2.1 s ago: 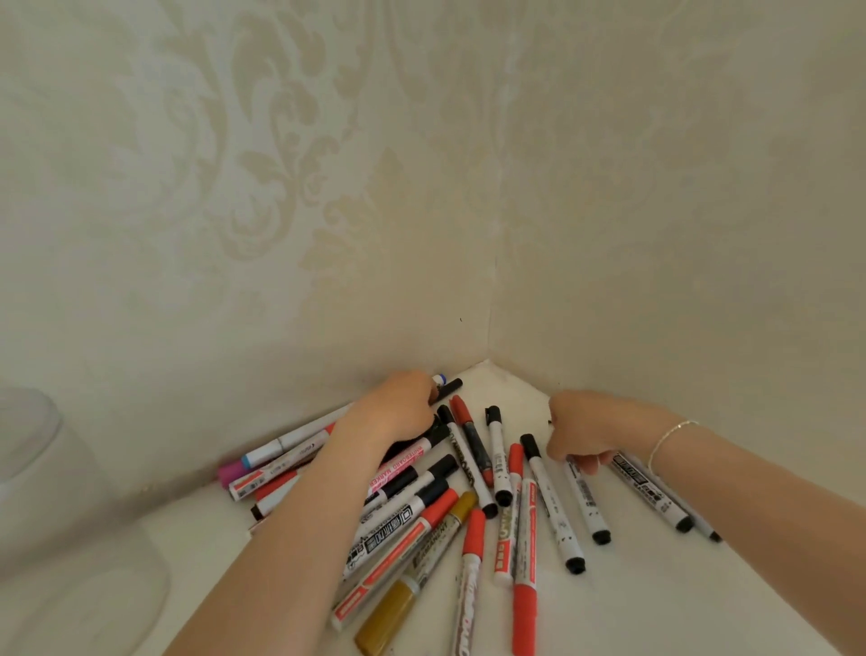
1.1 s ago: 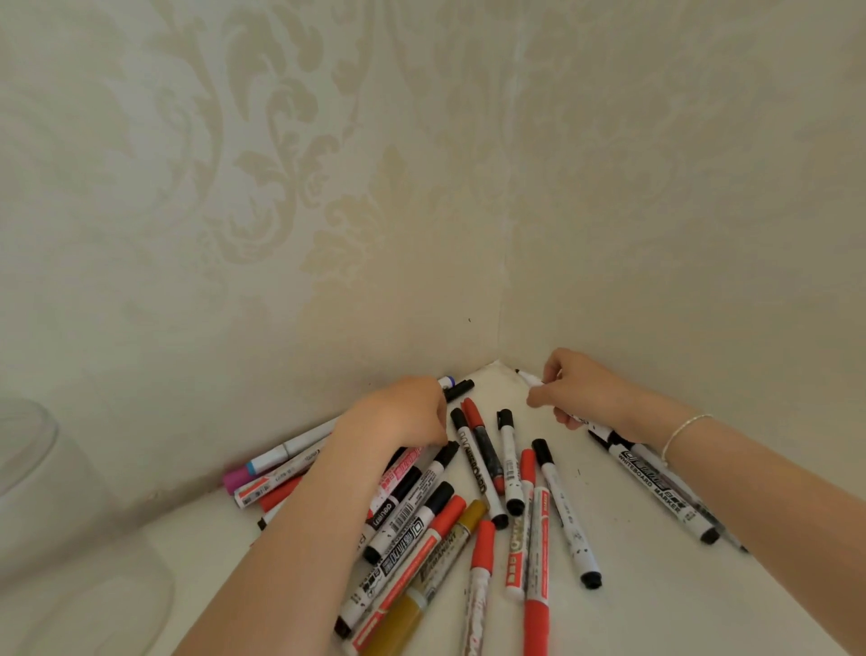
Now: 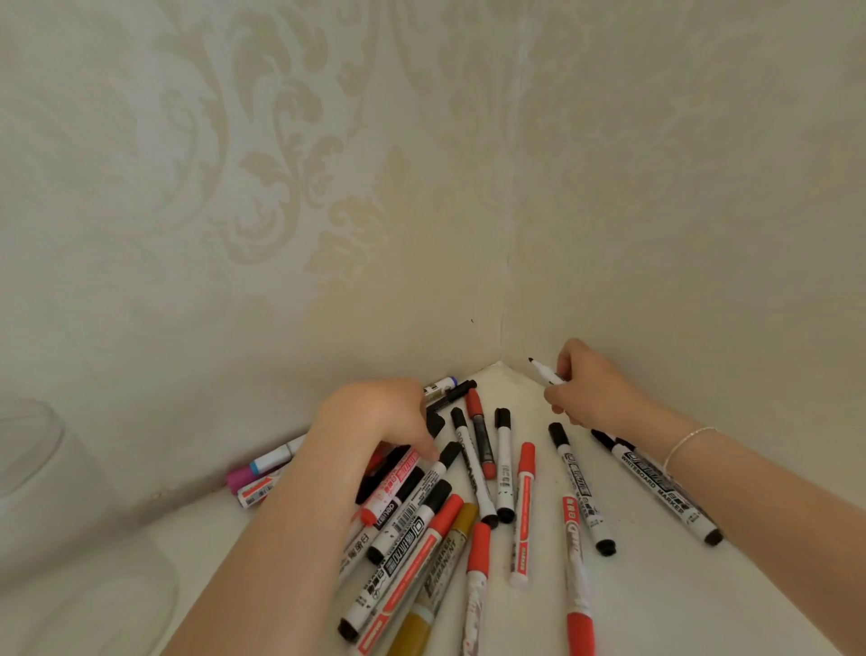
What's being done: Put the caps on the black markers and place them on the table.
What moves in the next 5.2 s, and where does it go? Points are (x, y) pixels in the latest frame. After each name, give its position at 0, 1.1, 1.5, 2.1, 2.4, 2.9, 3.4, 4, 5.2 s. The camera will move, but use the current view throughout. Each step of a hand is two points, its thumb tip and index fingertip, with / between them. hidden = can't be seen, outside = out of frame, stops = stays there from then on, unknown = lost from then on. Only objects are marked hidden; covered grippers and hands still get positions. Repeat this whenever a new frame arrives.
white marker with black tip: (575, 396) (530, 413) (496, 417) (478, 408) (468, 411) (497, 402) (515, 392) (512, 397) (490, 373)
black marker cap: hidden hidden hidden (390, 434) (394, 438) (445, 393) (450, 344) (450, 353) (448, 339)
pair of pink-labelled and black-labelled markers: (403, 494) (457, 479) (462, 485) stops
left hand: (434, 459)/(419, 431) (462, 440)/(451, 434) (360, 417)/(368, 410) (370, 439)/(367, 423) (385, 460)/(381, 439) (451, 405)/(440, 394) (460, 355)/(461, 335) (461, 364)/(471, 341) (477, 336)/(479, 339)
right hand: (553, 390)/(560, 377) (509, 400)/(521, 396) (475, 399)/(490, 389) (462, 400)/(475, 397) (443, 395)/(461, 390) (467, 393)/(487, 374) (482, 380)/(482, 355) (475, 389)/(474, 365) (461, 355)/(443, 293)

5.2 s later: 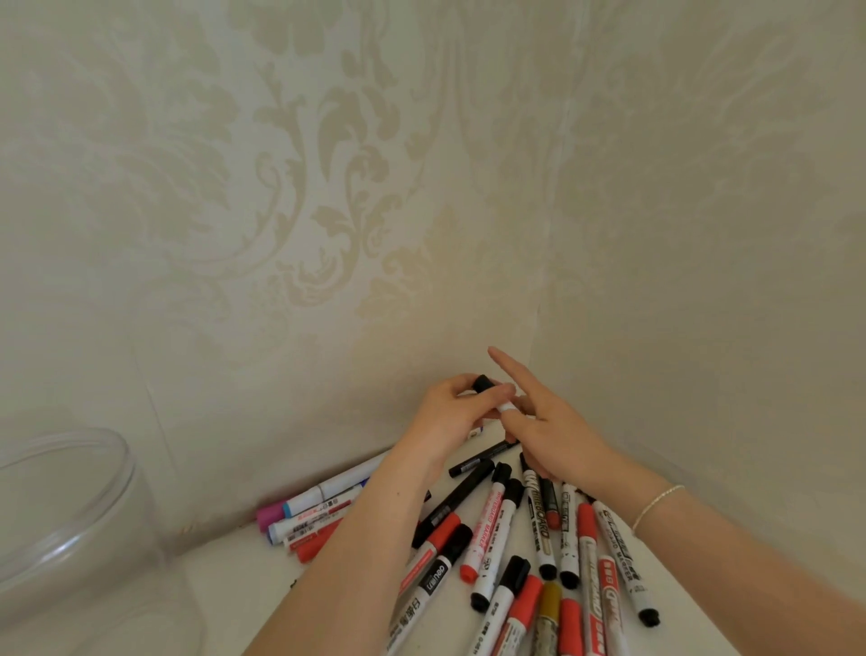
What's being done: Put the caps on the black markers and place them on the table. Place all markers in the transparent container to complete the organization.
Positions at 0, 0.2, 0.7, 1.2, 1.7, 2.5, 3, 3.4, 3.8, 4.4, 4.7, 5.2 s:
white marker with black tip: (525, 423) (523, 422) (529, 429) (540, 437) (710, 492) hidden hidden hidden hidden hidden hidden hidden
black marker cap: (483, 385) (491, 377) (494, 374) (510, 384) (661, 454) hidden hidden hidden hidden hidden hidden hidden
bunch of black-capped white markers: (686, 534) (686, 534) (686, 534) (686, 534) (686, 534) (661, 538) (645, 541) (639, 543) (616, 530) (626, 520) (625, 482) (569, 417)
left hand: (513, 386)/(513, 387) (512, 388)/(523, 388) (504, 387)/(525, 392) (508, 389)/(521, 399) (596, 459)/(605, 438) (636, 475)/(622, 487) (629, 445)/(613, 462) (634, 431)/(608, 436) (554, 438)/(554, 463) (565, 478)/(561, 476) (595, 454)/(587, 467) (535, 389)/(565, 410)
right hand: (498, 404)/(483, 342) (505, 412)/(476, 360) (505, 419)/(469, 367) (515, 414)/(501, 353) (691, 480)/(697, 488) (640, 499)/(639, 485) (612, 495)/(616, 472) (606, 488)/(598, 470) (573, 488)/(589, 477) (590, 488)/(602, 468) (594, 444)/(609, 454) (545, 377)/(552, 394)

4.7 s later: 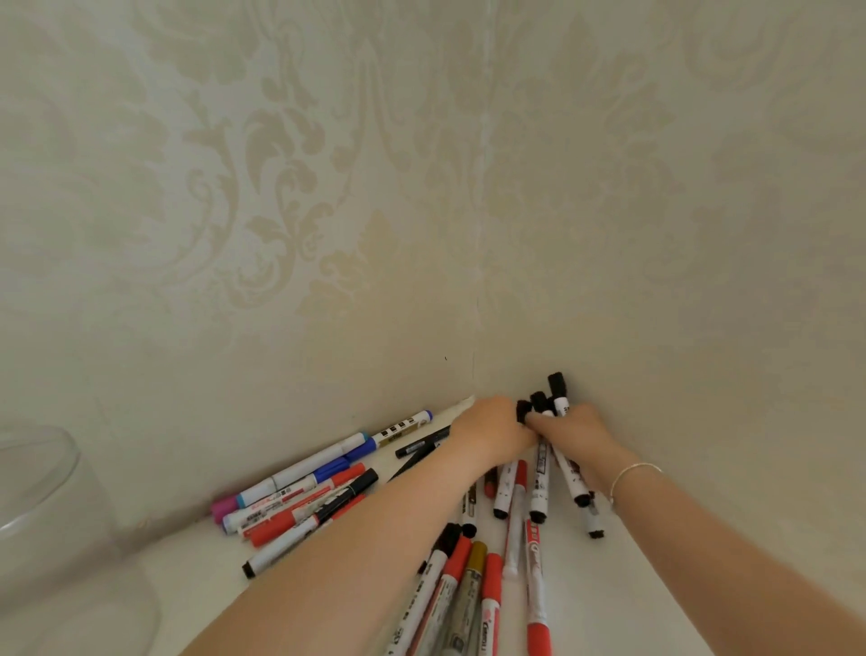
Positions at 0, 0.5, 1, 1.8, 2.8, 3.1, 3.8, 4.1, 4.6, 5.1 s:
bunch of black-capped white markers: (556, 453) (495, 400) (372, 388) outside outside outside outside outside outside outside
left hand: (526, 429)/(516, 440) (466, 373)/(493, 391) (353, 351)/(391, 344) outside outside/(11, 379) (7, 441)/(12, 389) outside outside outside outside
right hand: (525, 421)/(537, 428) (475, 362)/(479, 376) (351, 332)/(356, 343) outside outside outside outside outside outside outside

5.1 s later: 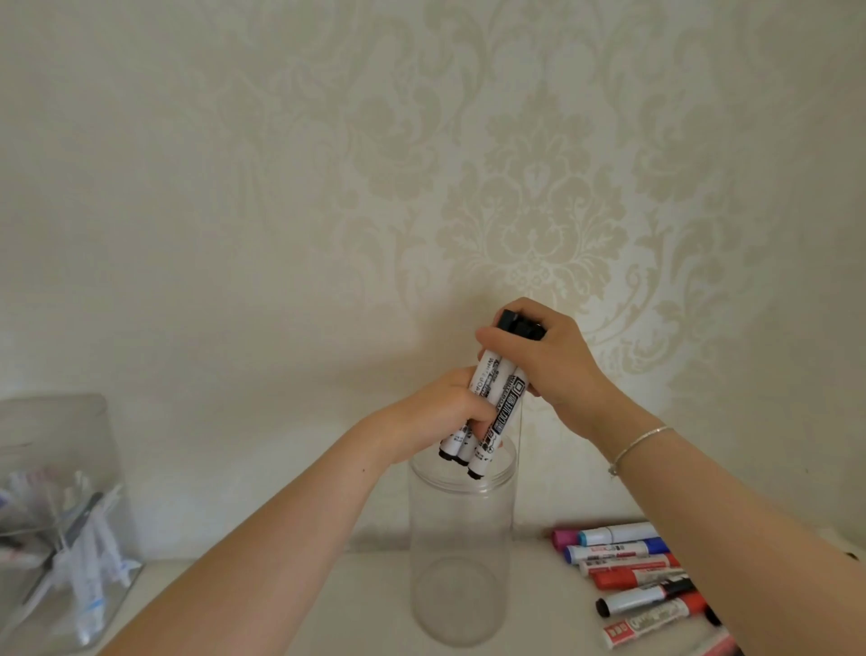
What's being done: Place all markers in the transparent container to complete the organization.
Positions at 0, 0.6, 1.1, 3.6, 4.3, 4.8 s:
transparent cylindrical container: (461, 541) (469, 544) (620, 518) outside outside (829, 488)
bunch of black-capped white markers: (492, 392) (503, 443) (695, 499) (778, 553) (804, 549) (837, 529)
left hand: (486, 431)/(491, 413) (509, 506)/(465, 401) (721, 581)/(656, 384) outside outside outside/(826, 363)
right hand: (480, 335)/(488, 335) (489, 386)/(505, 390) (645, 461)/(669, 458) (756, 561)/(715, 536) (801, 530)/(747, 518) (822, 495)/(787, 448)

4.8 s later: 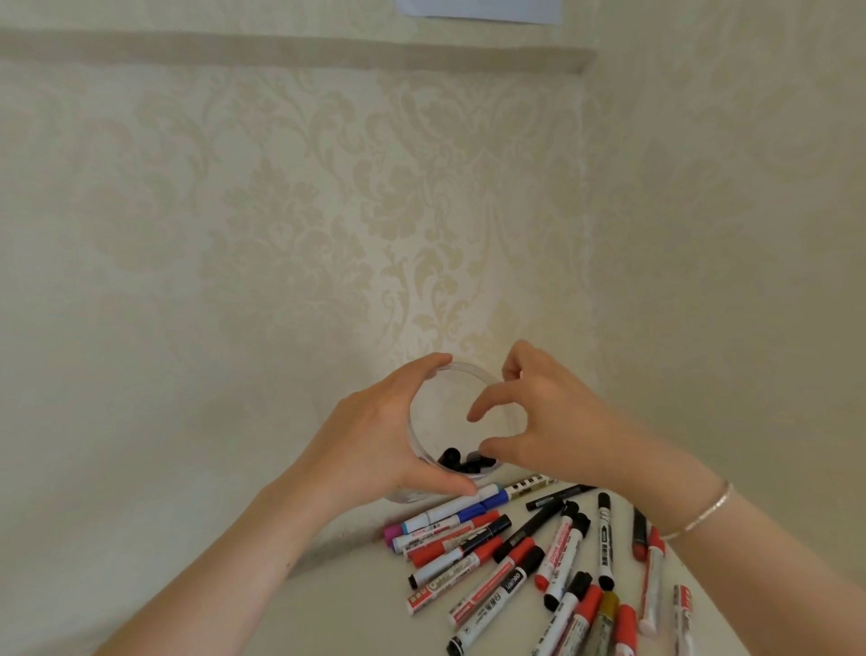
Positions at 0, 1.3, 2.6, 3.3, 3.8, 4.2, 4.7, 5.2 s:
transparent cylindrical container: (449, 436) (420, 459) (437, 451) (434, 450) (439, 451) (446, 456) (432, 456) (422, 455)
bunch of black-capped white markers: (464, 463) (432, 487) (457, 471) (456, 469) (456, 469) (464, 475) (453, 466) (445, 456)
pair of red-capped and black-capped markers: (494, 591) (494, 591) (466, 425) (449, 459) (454, 459) (463, 465) (451, 457) (442, 449)
pair of pink-labelled and black-labelled markers: (562, 552) (562, 552) (562, 552) (562, 552) (562, 552) (547, 542) (492, 360) (456, 424)
left hand: (482, 499)/(459, 347) (451, 521)/(428, 379) (486, 502)/(439, 357) (484, 502)/(441, 366) (480, 505)/(445, 369) (485, 512)/(456, 373) (480, 496)/(436, 368) (472, 481)/(420, 365)
right hand: (472, 441)/(456, 413) (538, 525)/(514, 507) (485, 409)/(468, 388) (429, 431)/(430, 443) (566, 506)/(522, 490) (567, 543)/(539, 527) (507, 378)/(509, 385) (491, 442)/(468, 403)

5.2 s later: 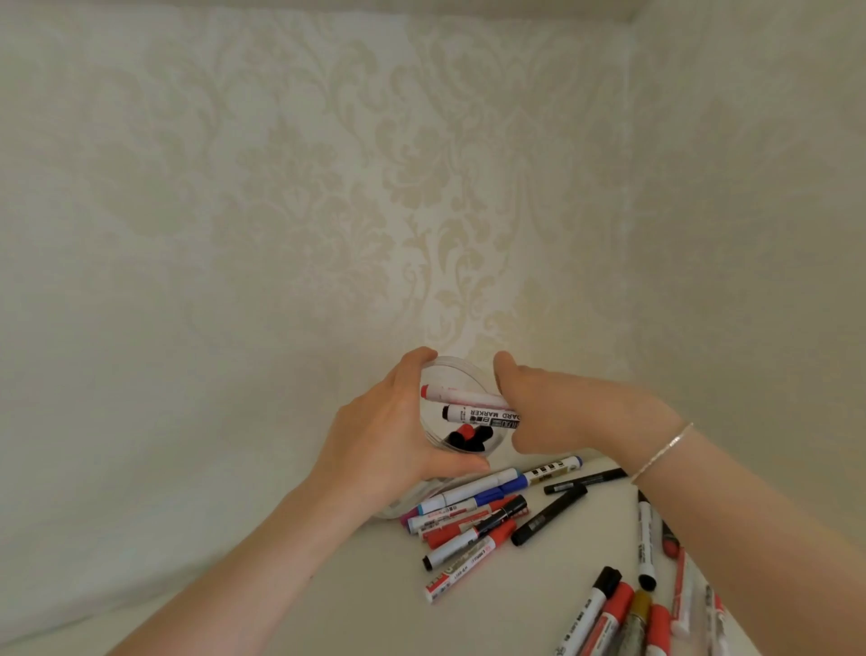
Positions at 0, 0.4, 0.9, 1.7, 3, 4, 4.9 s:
transparent cylindrical container: (442, 438) (449, 444) (446, 447) (442, 448) (422, 462) (414, 457) (434, 465)
bunch of black-capped white markers: (467, 441) (480, 450) (476, 449) (465, 457) (442, 457) (437, 446) (452, 458)
pair of red-capped and black-capped markers: (464, 433) (481, 443) (473, 445) (463, 452) (443, 451) (436, 442) (457, 455)
pair of pink-labelled and black-labelled markers: (484, 408) (471, 406) (462, 437) (447, 447) (417, 441) hidden hidden
bunch of black, grey and red markers: (482, 542) (482, 542) (482, 542) (482, 542) (510, 611) (524, 393) (449, 448)
left hand: (496, 469)/(443, 343) (512, 478)/(460, 348) (510, 475)/(454, 350) (499, 488)/(448, 353) (481, 475)/(421, 361) (474, 469)/(411, 355) (492, 483)/(436, 363)
right hand: (516, 428)/(492, 385) (465, 432)/(475, 409) (464, 423)/(443, 393) (570, 514)/(533, 498) (553, 601)/(501, 525) (540, 421)/(528, 415) (441, 397)/(440, 396)

